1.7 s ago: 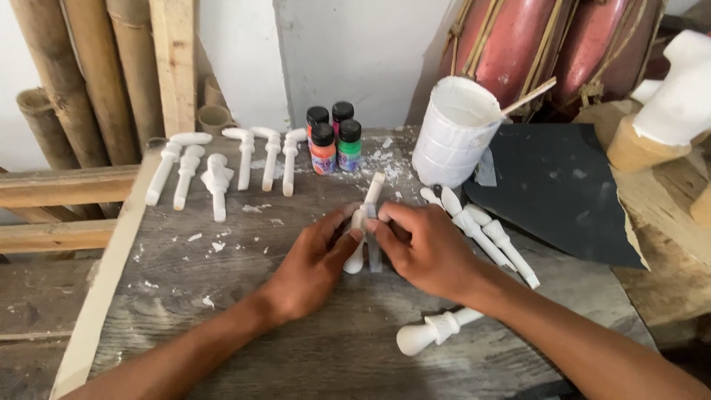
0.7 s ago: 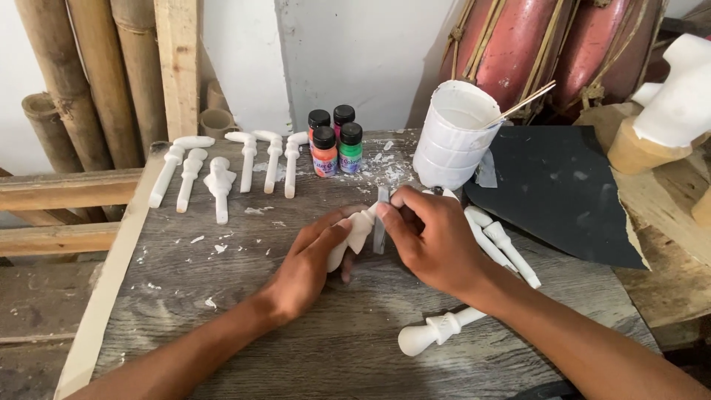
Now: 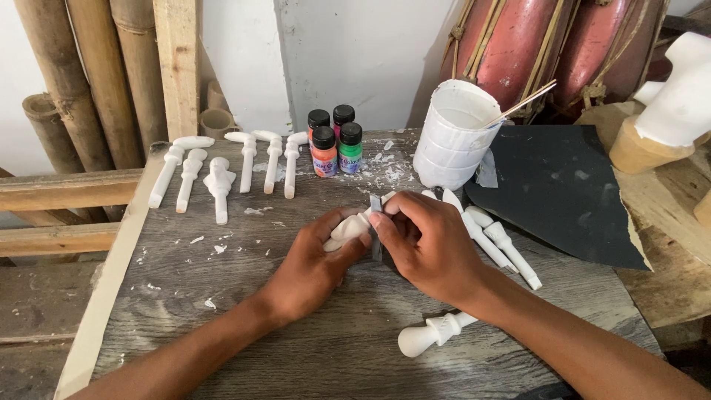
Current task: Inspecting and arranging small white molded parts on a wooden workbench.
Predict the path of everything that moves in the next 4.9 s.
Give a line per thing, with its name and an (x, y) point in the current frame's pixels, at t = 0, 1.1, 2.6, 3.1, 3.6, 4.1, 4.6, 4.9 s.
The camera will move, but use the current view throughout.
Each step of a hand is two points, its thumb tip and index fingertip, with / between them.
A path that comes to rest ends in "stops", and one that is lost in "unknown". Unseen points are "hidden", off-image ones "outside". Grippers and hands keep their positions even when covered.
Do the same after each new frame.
white molded figurine limb: (354, 226) (358, 209) (354, 210) (359, 213) (360, 212) (364, 209) (367, 213) (369, 213)
small gray sandpaper strip: (377, 227) (370, 227) (358, 233) (371, 227) (371, 227) (357, 229) stops
left hand: (365, 235)/(372, 218) (369, 240)/(364, 201) (365, 243)/(367, 212) (373, 243)/(366, 217) stops
right hand: (377, 211)/(384, 229) (376, 217)/(377, 231) (366, 230)/(370, 236) (379, 222)/(379, 229) (376, 224)/(390, 222) (366, 230)/(377, 229) (362, 230)/(369, 191) (362, 234)/(364, 190)

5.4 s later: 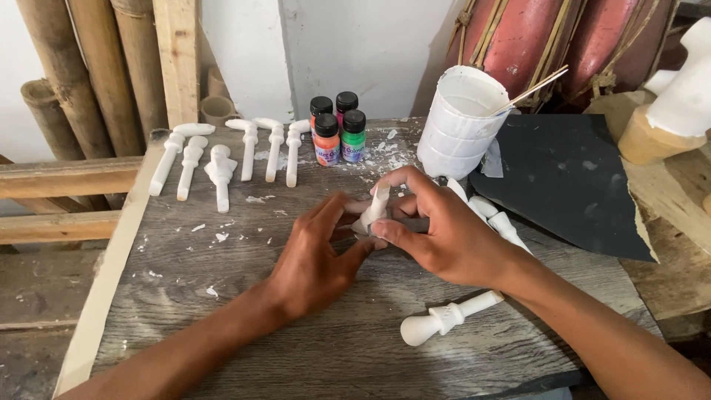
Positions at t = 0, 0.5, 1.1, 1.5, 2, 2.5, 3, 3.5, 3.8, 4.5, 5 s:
white molded figurine limb: (375, 210) (374, 209) (369, 206) (375, 207) (370, 205) (368, 204) (378, 203) (361, 196) stops
small gray sandpaper strip: (372, 229) (386, 215) (365, 224) (370, 225) (380, 213) (361, 223) (391, 210) (372, 209) (367, 216) (377, 206) (372, 218)
left hand: (380, 240)/(373, 217) (382, 241)/(375, 216) (375, 237)/(364, 214) (377, 241)/(375, 215) (379, 237)/(372, 211) (375, 228)/(370, 210) (376, 237)/(383, 203) (369, 228)/(364, 197) (373, 231)/(363, 203) (374, 229)/(362, 207) (372, 228)/(357, 207)
right hand: (374, 224)/(370, 191) (382, 219)/(378, 208) (366, 230)/(368, 216) (369, 223)/(372, 210) (388, 213)/(391, 199) (372, 228)/(372, 207) (394, 216)/(386, 211) (384, 208)/(378, 202) (377, 217)/(374, 226) (383, 199)/(395, 209) (381, 213)/(388, 224)

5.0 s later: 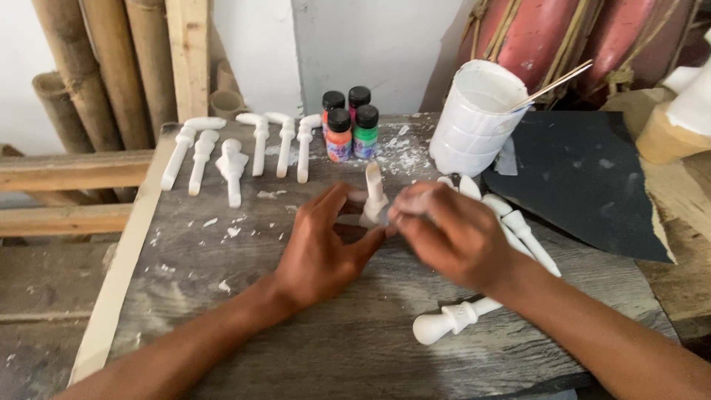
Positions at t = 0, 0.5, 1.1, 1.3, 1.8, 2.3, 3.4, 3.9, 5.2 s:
small gray sandpaper strip: (386, 216) (387, 211) (385, 213) (379, 220) (394, 203) (398, 189) (394, 207) (382, 218) (374, 225)
left hand: (386, 226)/(370, 205) (391, 229)/(373, 205) (390, 230)/(372, 206) (389, 230)/(372, 209) (391, 232)/(371, 207) (385, 232)/(376, 202) (383, 229)/(380, 192) (381, 230)/(380, 193) (378, 227)/(375, 196)
right hand: (395, 211)/(402, 222) (396, 207)/(397, 217) (399, 206)/(400, 218) (386, 215)/(388, 229) (404, 205)/(406, 214) (406, 182)/(409, 191) (401, 199)/(407, 212) (393, 213)/(398, 225) (383, 222)/(385, 234)

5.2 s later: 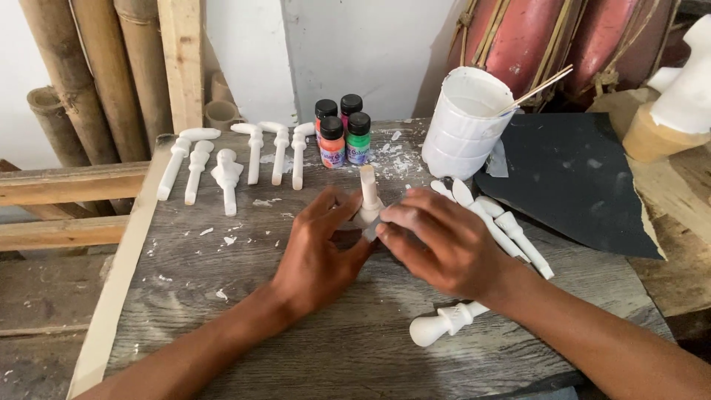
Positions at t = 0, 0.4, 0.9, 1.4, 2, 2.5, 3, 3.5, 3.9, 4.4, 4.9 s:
small gray sandpaper strip: (372, 230) (384, 214) (376, 231) (379, 225) (383, 218) (384, 216) (392, 201) (373, 230) (383, 211) (381, 218) (376, 226)
left hand: (376, 232)/(373, 201) (379, 231)/(372, 199) (380, 235)/(383, 210) (381, 238)/(382, 208) (372, 226)/(379, 195) stops
right hand: (380, 227)/(383, 238) (393, 205)/(395, 216) (382, 229)/(385, 236) (387, 225)/(392, 234) (393, 216)/(392, 227) (394, 216)/(397, 221) (401, 196)/(402, 202) (390, 216)/(378, 224) (398, 206)/(388, 213) (396, 209)/(388, 215) (391, 214)/(379, 222)

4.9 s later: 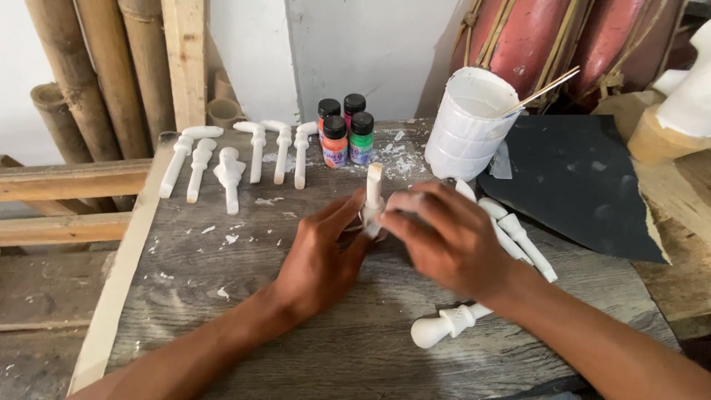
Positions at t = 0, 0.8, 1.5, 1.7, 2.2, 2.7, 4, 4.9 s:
small gray sandpaper strip: (374, 224) (375, 219) (370, 222) (380, 210) (386, 207) (381, 212) (398, 188) (383, 211)
right hand: (389, 213)/(378, 221) (392, 208)/(382, 217) (387, 214)/(375, 223) (396, 201)/(387, 208) (402, 198)/(391, 202) (401, 202)/(388, 208) (416, 181)/(408, 187) (397, 206)/(392, 211)

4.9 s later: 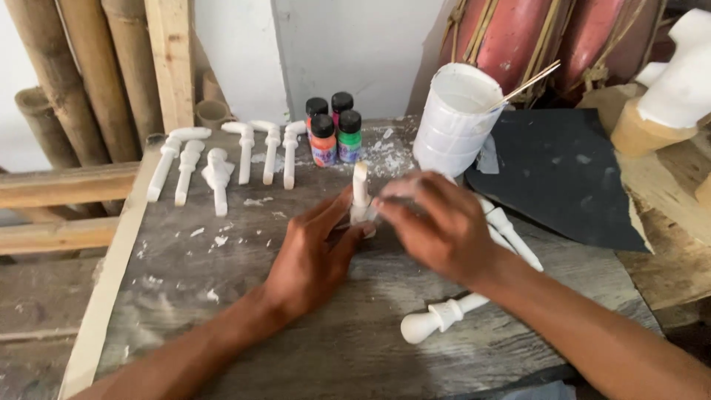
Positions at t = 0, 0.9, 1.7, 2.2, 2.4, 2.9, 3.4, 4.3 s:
small gray sandpaper strip: (371, 210) (371, 211) (373, 204) (368, 211) (361, 223) (363, 225) (360, 229) (363, 219)
left hand: (369, 228)/(372, 188) (374, 226)/(368, 196) (370, 225)/(367, 197) (369, 222)/(365, 194) (360, 224)/(358, 197) (364, 227)/(364, 197) (366, 228)/(365, 192) (370, 218)/(364, 182)
right hand: (385, 205)/(380, 209) (381, 205)/(379, 214) (382, 201)/(382, 206) (382, 204)/(383, 210) (374, 220)/(374, 223) (377, 218)/(375, 223) (369, 222)/(369, 228) (371, 214)/(374, 219)

